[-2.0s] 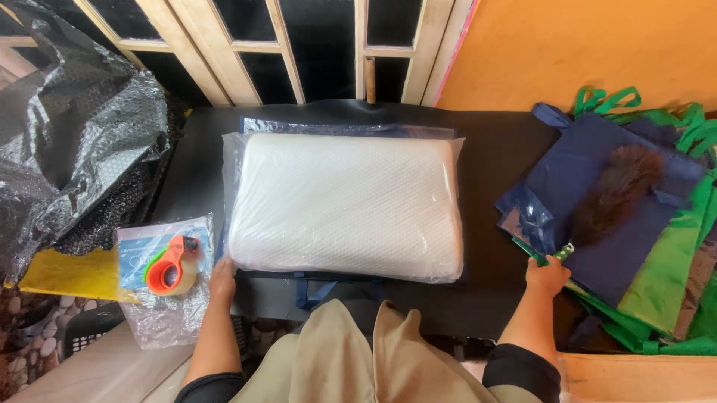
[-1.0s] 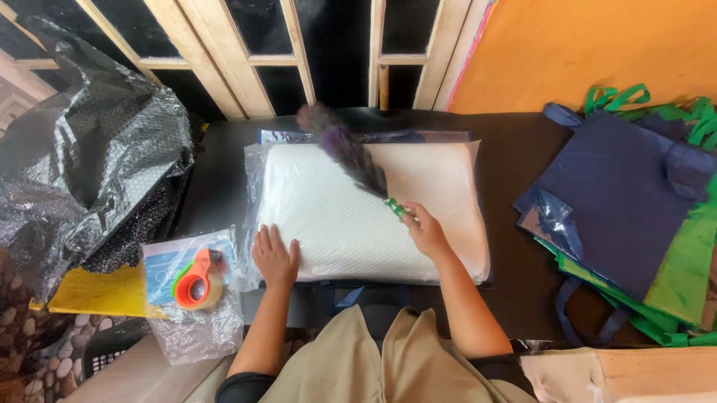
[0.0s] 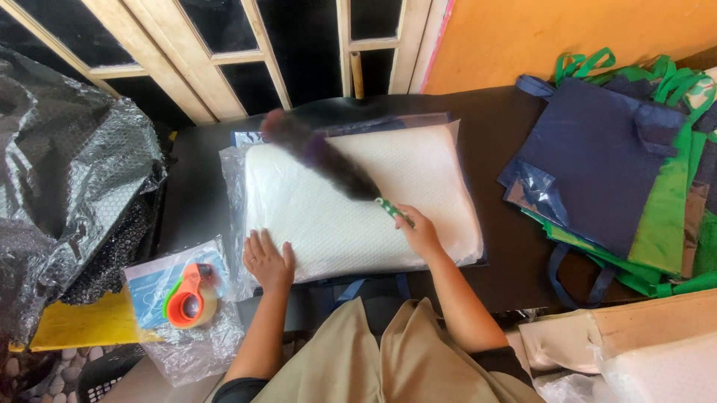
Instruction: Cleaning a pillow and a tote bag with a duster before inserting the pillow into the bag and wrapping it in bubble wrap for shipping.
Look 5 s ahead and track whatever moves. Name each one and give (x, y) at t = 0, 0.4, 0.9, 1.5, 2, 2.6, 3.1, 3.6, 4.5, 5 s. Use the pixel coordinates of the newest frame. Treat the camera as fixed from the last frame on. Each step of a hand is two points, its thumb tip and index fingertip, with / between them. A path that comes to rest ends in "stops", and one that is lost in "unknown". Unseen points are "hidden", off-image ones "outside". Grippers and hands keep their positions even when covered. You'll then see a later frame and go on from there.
dark feather duster with green handle: (334, 166) (358, 204) (356, 226) (375, 196) (424, 213) (425, 196) (420, 200) (512, 181) (522, 172) (513, 178)
left hand: (288, 242)/(264, 230) (287, 242)/(264, 230) (287, 245)/(263, 231) (286, 242)/(263, 230) (287, 243)/(264, 230) (287, 243)/(264, 231) (286, 242)/(264, 230) (255, 255)/(250, 260) (229, 236)/(203, 212) (280, 265)/(237, 242)
right hand: (396, 218)/(395, 206) (444, 226)/(438, 218) (451, 236)/(443, 228) (461, 226)/(456, 217) (514, 252)/(509, 242) (509, 242)/(503, 233) (508, 244)/(503, 234) (508, 246)/(518, 241) (489, 213)/(490, 186) (512, 235)/(537, 233)

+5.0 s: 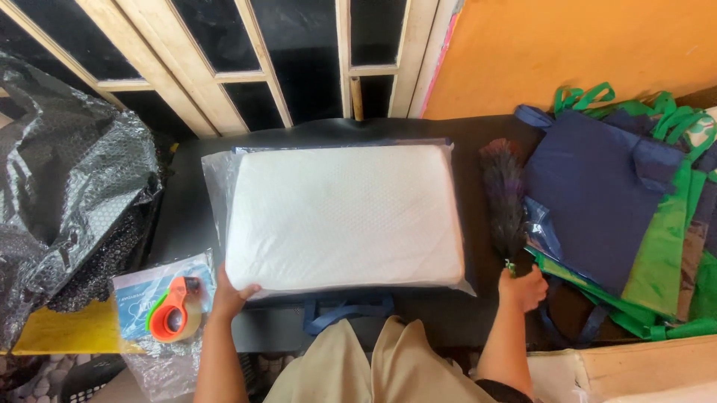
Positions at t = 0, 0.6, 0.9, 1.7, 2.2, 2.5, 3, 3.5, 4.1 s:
dark feather duster with green handle: (506, 207) (331, 186) (301, 206) (250, 216) (303, 190) (390, 181) (386, 173) (391, 175) (485, 192)
left hand: (265, 284)/(225, 258) (259, 273)/(227, 262) (259, 278)/(231, 265) (261, 279)/(233, 261) (240, 258)/(207, 242) (288, 243)/(265, 223) (294, 248)/(268, 225) (289, 248)/(262, 229) (247, 244)/(239, 253)
right hand: (503, 265)/(529, 265) (414, 253)/(417, 242) (372, 239)/(375, 232) (342, 249)/(346, 239) (374, 248)/(382, 231) (435, 244)/(442, 239) (436, 235)/(442, 229) (447, 236)/(452, 229) (513, 256)/(516, 249)

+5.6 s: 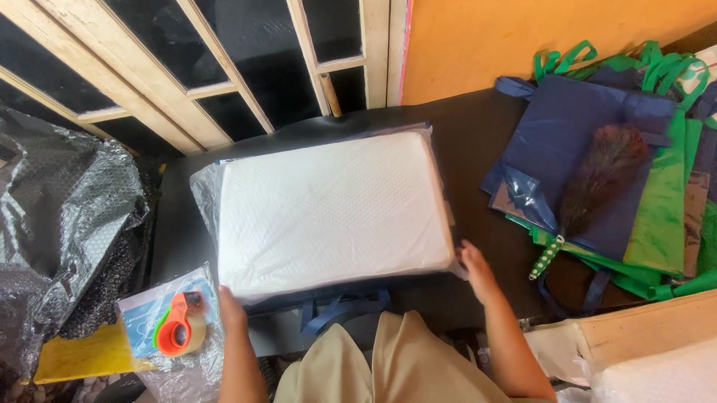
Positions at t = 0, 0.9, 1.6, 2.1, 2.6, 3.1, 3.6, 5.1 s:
white pillow in clear plastic: (334, 215) (345, 190) (351, 196) (373, 174) (371, 182) (446, 275) (450, 313) (437, 308)
navy tote bag with clear window: (336, 219) (336, 219) (342, 228) (367, 210) (360, 219) (324, 195) (338, 198) (334, 193)
left hand: (217, 283)/(222, 283) (251, 263)/(235, 259) (295, 312)/(254, 282) (331, 291)/(313, 273) (314, 304)/(302, 275) (298, 304)/(302, 285) (349, 289)/(367, 275) (368, 250)/(367, 245)
right hand: (467, 247)/(469, 242) (453, 231)/(469, 224) (424, 238)/(458, 237) (442, 179)/(472, 185) (367, 222)/(376, 233) (493, 313)/(498, 319) (429, 285)/(447, 297) (425, 335)/(422, 353)

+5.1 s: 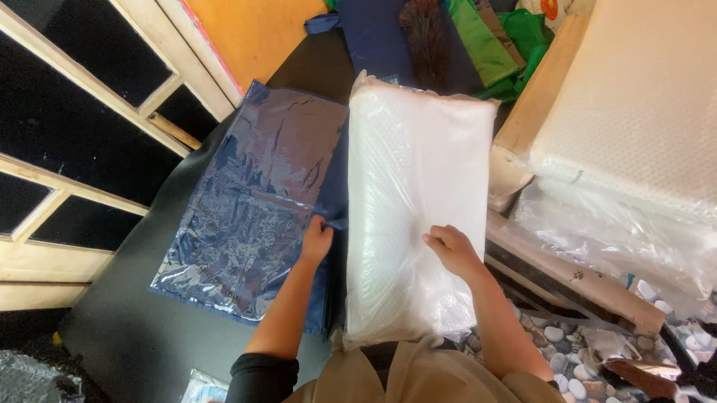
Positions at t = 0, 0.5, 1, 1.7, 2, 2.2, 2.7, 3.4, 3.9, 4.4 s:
white pillow in clear plastic: (417, 213) (402, 217) (377, 210) (392, 214) (387, 213) (387, 213) (356, 201) (358, 206) (339, 184) (301, 189)
navy tote bag with clear window: (263, 207) (246, 205) (213, 220) (252, 206) (254, 210) (256, 209) (254, 192) (256, 190) (237, 188) (214, 189)
left hand: (331, 225)/(327, 224) (227, 192)/(245, 168) (178, 147)/(186, 118) (310, 305)/(298, 286) (321, 303)/(302, 300) (313, 316)/(306, 304) (292, 312)/(289, 315) (294, 308)/(293, 307) (301, 295)/(301, 298) (267, 295)/(263, 297)
right hand: (426, 237)/(435, 250) (394, 237)/(405, 248) (363, 254)/(367, 255) (362, 331)/(346, 306) (361, 336)/(340, 317) (358, 316)/(354, 318) (297, 262)/(306, 268) (416, 295)/(428, 275) (385, 237)/(369, 239) (353, 254)/(384, 230)

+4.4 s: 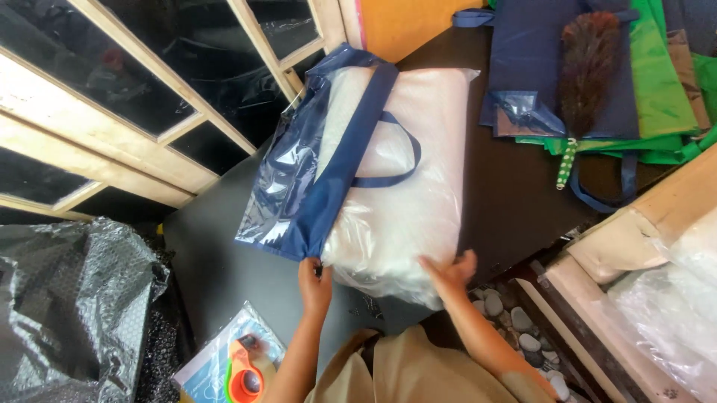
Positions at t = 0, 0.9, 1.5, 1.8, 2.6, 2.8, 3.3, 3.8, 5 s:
white pillow in clear plastic: (390, 179) (380, 166) (372, 172) (369, 170) (333, 170) (343, 180) (329, 209) (333, 243) (348, 211)
navy tote bag with clear window: (316, 154) (319, 157) (311, 159) (313, 156) (297, 172) (307, 185) (311, 195) (326, 219) (353, 208)
left hand: (326, 266)/(322, 266) (331, 267)/(332, 268) (324, 267)/(317, 264) (331, 266)/(314, 250) (315, 300)/(313, 298) (292, 305)/(291, 293) (277, 321)/(277, 324) (396, 319)/(397, 323) (426, 227)/(437, 229)
right hand: (418, 262)/(458, 251) (313, 245)/(313, 238) (412, 270)/(431, 252) (375, 278)/(386, 252) (306, 282)/(297, 277) (315, 290)/(307, 291) (424, 165)/(427, 162) (454, 206)/(452, 197) (483, 180)/(481, 177)

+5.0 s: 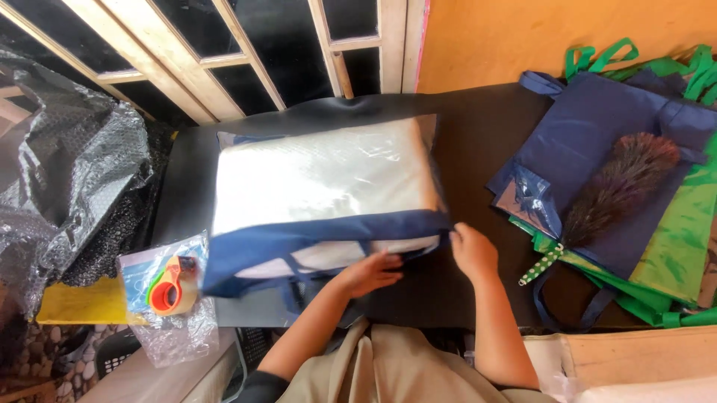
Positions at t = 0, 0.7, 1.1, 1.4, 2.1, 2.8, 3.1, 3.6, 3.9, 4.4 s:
white pillow in clear plastic: (325, 199) (344, 199) (343, 197) (339, 200) (347, 201) (344, 199) (350, 189) stops
navy tote bag with clear window: (325, 199) (344, 199) (342, 197) (338, 203) (345, 207) (345, 205) (348, 194) (347, 196) (348, 199) (353, 198)
left hand: (381, 250)/(393, 256) (251, 267)/(257, 262) (261, 274)/(267, 280) (256, 280)/(264, 279) (275, 293)/(259, 298) (276, 275)/(262, 274) (274, 261)/(260, 258) (300, 297)/(290, 286) (320, 301)/(329, 286) (314, 298)/(318, 275)
right hand: (450, 235)/(453, 232) (446, 234)/(443, 241) (428, 228)/(427, 239) (439, 252)/(431, 259) (459, 259)/(480, 242) (467, 241)/(465, 247) (464, 234)/(462, 233) (471, 240)/(461, 239) (466, 239)/(456, 244) (470, 250)/(466, 248)

